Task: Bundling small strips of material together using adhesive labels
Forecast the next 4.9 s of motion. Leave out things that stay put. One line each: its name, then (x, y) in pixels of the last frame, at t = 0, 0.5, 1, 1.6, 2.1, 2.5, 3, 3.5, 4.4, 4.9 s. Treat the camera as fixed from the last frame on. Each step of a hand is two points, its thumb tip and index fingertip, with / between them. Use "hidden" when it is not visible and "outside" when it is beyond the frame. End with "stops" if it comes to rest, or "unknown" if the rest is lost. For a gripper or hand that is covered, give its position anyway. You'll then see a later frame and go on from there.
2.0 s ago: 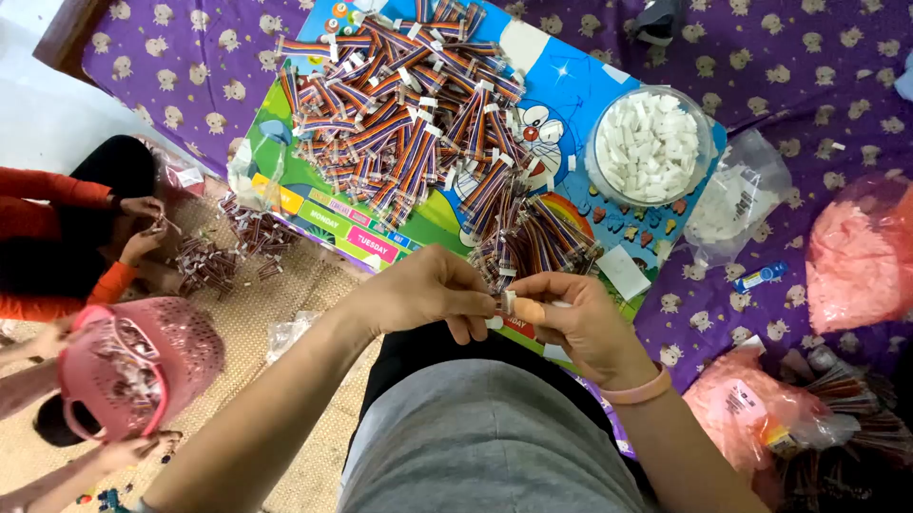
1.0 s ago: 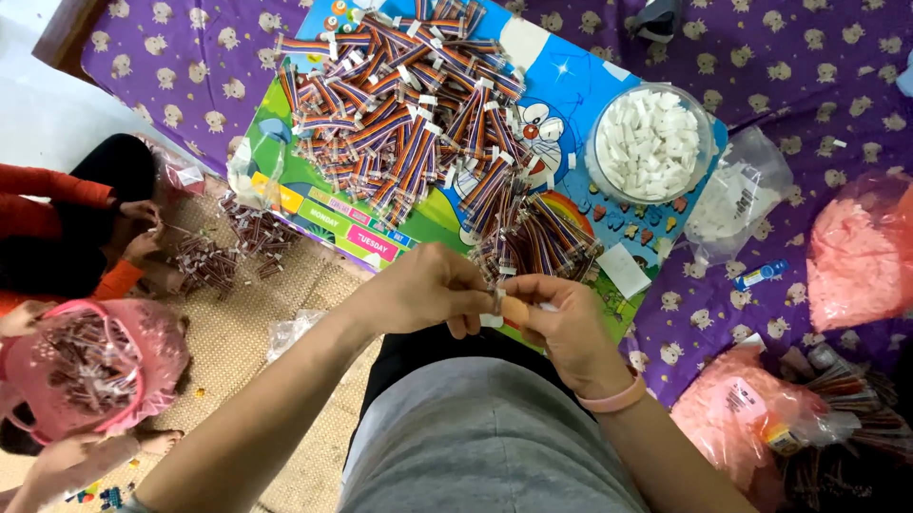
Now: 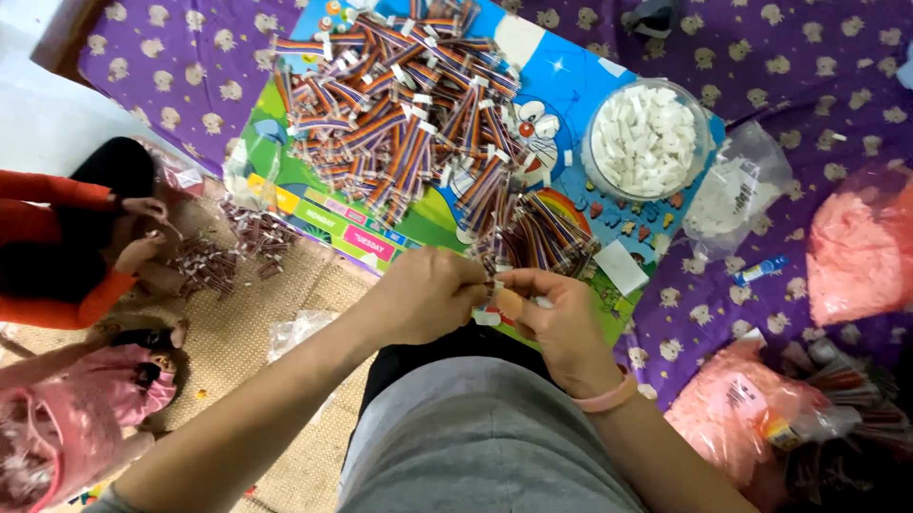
striped ribbon cable: (488, 291) (493, 275) (492, 267) (490, 266) hidden hidden hidden hidden hidden hidden
striped ribbon cable: hidden hidden hidden hidden hidden (508, 220) (513, 244) (515, 287) (490, 290) (504, 278)
left hand: (483, 290)/(470, 304) (488, 276)/(476, 274) (487, 279)/(472, 284) (485, 280)/(476, 285) (422, 157)/(422, 150) (510, 241)/(506, 236) (512, 232)/(521, 237) (557, 262)/(555, 280) (515, 275)/(526, 282) (518, 280)/(530, 286)
right hand: (501, 297)/(494, 284) (510, 293)/(503, 274) (509, 284)/(502, 276) (505, 280)/(503, 273) (543, 264)/(553, 265) (544, 264)/(545, 282) (523, 290)/(518, 288) (534, 235)/(528, 241) (522, 274)/(514, 245) (533, 268)/(518, 249)

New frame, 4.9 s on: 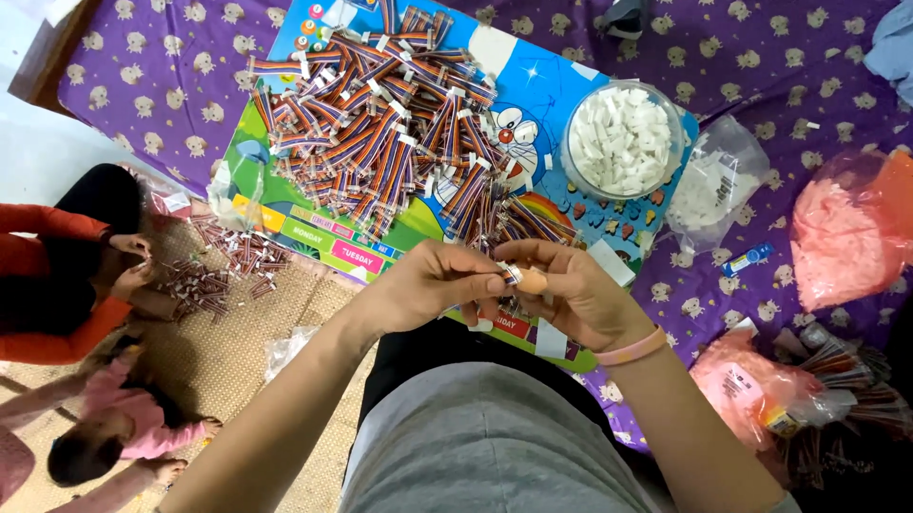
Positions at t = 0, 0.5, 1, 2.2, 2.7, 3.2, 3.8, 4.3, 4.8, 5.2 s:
striped ribbon cable: (488, 285) (460, 294) (460, 297) (493, 282) (493, 283) (395, 154) (392, 168) stops
striped ribbon cable: hidden hidden hidden hidden hidden hidden (516, 233) (500, 247) (495, 280) (479, 287)
small white plastic connector: (514, 274) (511, 279) (509, 285) (508, 283) (502, 286) (409, 140) (417, 143) stops
left hand: (500, 287)/(513, 292) (492, 289)/(494, 300) (491, 293)/(495, 301) (502, 298)/(499, 310) (490, 284)/(480, 302) (408, 166)/(404, 127) (520, 254)/(522, 261) (505, 221)/(522, 220) (527, 262)/(529, 271) (505, 271)/(511, 278)
right hand: (515, 274)/(500, 256) (522, 278)/(507, 267) (521, 285)/(506, 269) (510, 285)/(507, 276) (502, 285)/(496, 273) (547, 258)/(549, 265) (526, 268)/(527, 276) (505, 291)/(507, 295) (530, 228)/(522, 237) (530, 258)/(503, 224)

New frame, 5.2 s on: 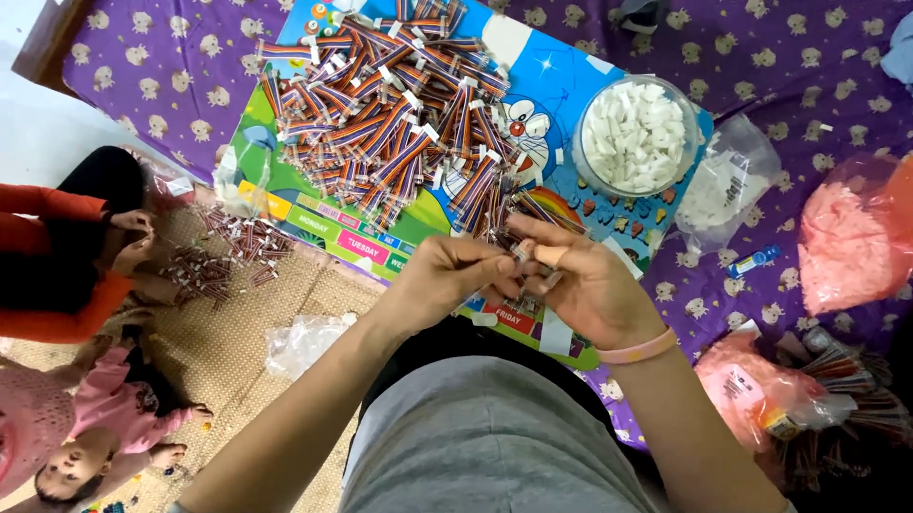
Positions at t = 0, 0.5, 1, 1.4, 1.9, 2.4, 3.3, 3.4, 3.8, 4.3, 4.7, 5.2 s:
striped ribbon cable: (488, 282) (476, 286) (483, 293) (458, 305) (460, 307) (457, 308) (493, 275) (495, 271) (496, 276) (491, 265) (452, 188) hidden
small white plastic connector: hidden (535, 256) (516, 278) (516, 283) (515, 289) (515, 299) (508, 276) (507, 272) (506, 282) (508, 271) (455, 183) hidden
left hand: (516, 267)/(521, 274) (503, 267)/(510, 274) (508, 295)/(521, 288) (499, 300)/(502, 308) (497, 305)/(504, 311) (499, 308)/(499, 315) (492, 284)/(489, 304) (496, 286)/(496, 311) (492, 282)/(487, 303) (495, 274)/(485, 275) (453, 216)/(447, 217) (491, 279)/(490, 273)
right hand: (540, 254)/(513, 218) (538, 253)/(505, 238) (519, 277)/(507, 267) (526, 279)/(510, 275) (526, 290)/(512, 279) (524, 300)/(515, 288) (509, 278)/(507, 267) (508, 277)/(505, 267) (499, 282)/(502, 271) (509, 275)/(506, 262) (538, 242)/(539, 244) (521, 286)/(529, 286)

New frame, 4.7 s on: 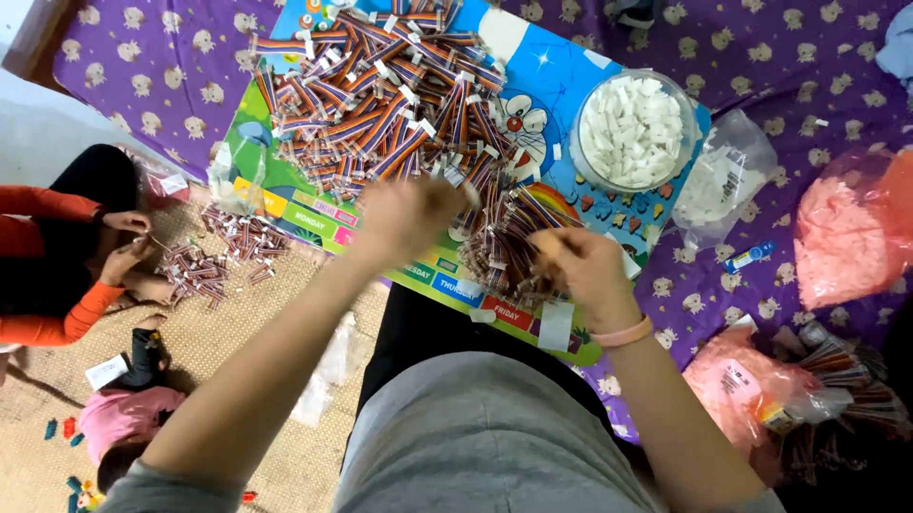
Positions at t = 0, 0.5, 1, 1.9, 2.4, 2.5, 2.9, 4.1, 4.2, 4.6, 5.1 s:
striped ribbon cable: hidden hidden (513, 252) (506, 257) (482, 251) (477, 251) (463, 284) (467, 296) (464, 298) (466, 332) (466, 316)
small white plastic connector: hidden hidden hidden hidden hidden hidden hidden (517, 283) (512, 279) (499, 297) (493, 299)
left hand: (452, 210)/(445, 211) (490, 274)/(489, 268) (499, 287)/(493, 287) (513, 268)/(533, 262) (497, 274)/(504, 290) (495, 274)/(506, 293) (455, 241)/(478, 239) (481, 298)/(483, 313) (477, 298)/(482, 312) (492, 324)/(499, 331) (481, 325)/(489, 330)
right hand: (538, 236)/(538, 239) (520, 281)/(528, 281) (520, 287)/(533, 263) (535, 277)/(530, 285) (493, 286)/(484, 287) (487, 288)/(480, 288) (479, 320)/(468, 320) (525, 292)/(492, 258) (523, 287)/(491, 259) (501, 306)/(484, 284) (493, 312)/(479, 298)

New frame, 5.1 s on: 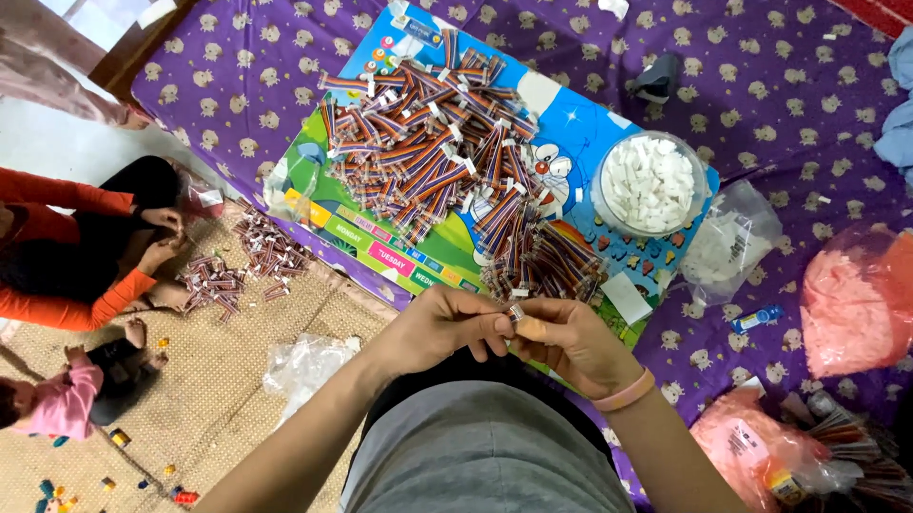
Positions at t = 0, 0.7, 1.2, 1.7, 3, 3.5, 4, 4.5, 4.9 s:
striped ribbon cable: (492, 322) (455, 321) (489, 309) (488, 313) (497, 298) (503, 297) (506, 285) (460, 170) hidden
small white plastic connector: (516, 312) (510, 310) (505, 310) (500, 317) (507, 300) (513, 299) (516, 291) hidden hidden
left hand: (509, 326)/(514, 333) (493, 318)/(489, 330) (493, 327)/(490, 327) (489, 322)/(485, 329) (492, 302)/(495, 317) (500, 298)/(493, 317) (510, 285)/(500, 293) (475, 219)/(474, 215) (493, 224)/(493, 196)
right hand: (515, 323)/(503, 311) (524, 314)/(508, 295) (518, 317)/(508, 302) (500, 322)/(498, 315) (512, 303)/(509, 296) (511, 299)/(511, 299) (520, 293)/(515, 286) (566, 295)/(562, 297) (554, 305)/(569, 310)

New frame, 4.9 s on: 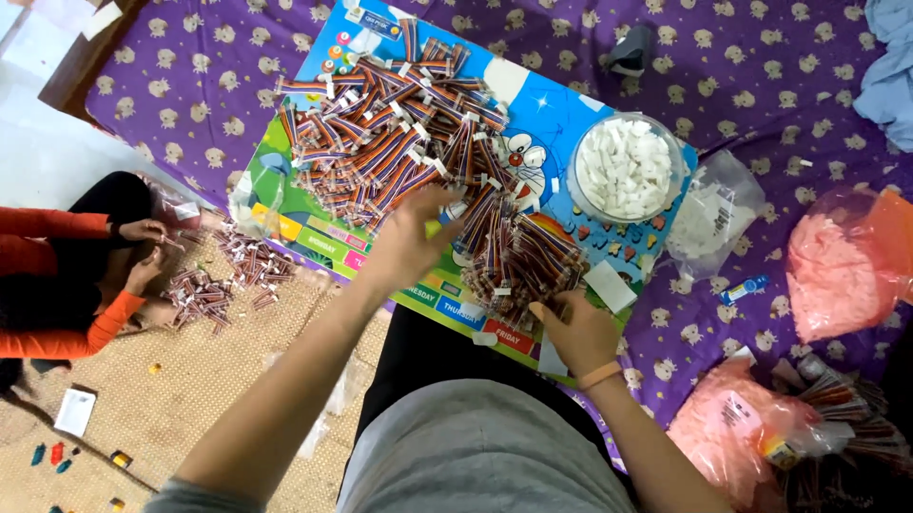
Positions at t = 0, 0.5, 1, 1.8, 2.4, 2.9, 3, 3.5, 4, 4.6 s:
striped ribbon cable: hidden hidden (502, 262) (464, 259) (472, 260) (479, 315) (481, 321) (471, 283) (463, 321) (457, 334)
small white plastic connector: hidden hidden hidden hidden hidden hidden hidden (512, 293) (495, 292) (496, 314)
left hand: (466, 227)/(464, 197) (497, 285)/(505, 263) (496, 267)/(518, 257) (468, 264)/(474, 265) (489, 269)/(494, 276) (505, 293)/(510, 307) (508, 298)/(510, 315) (485, 273)/(494, 283) (484, 309)/(489, 318) (484, 333)/(490, 340)
right hand: (538, 301)/(555, 303) (539, 304)/(547, 289) (531, 315)/(525, 317) (499, 286)/(498, 286) (485, 296)/(480, 304) (500, 264)/(489, 266) (486, 267)/(478, 268) (512, 262)/(488, 254) (499, 299)/(487, 278) (509, 312)/(479, 305)

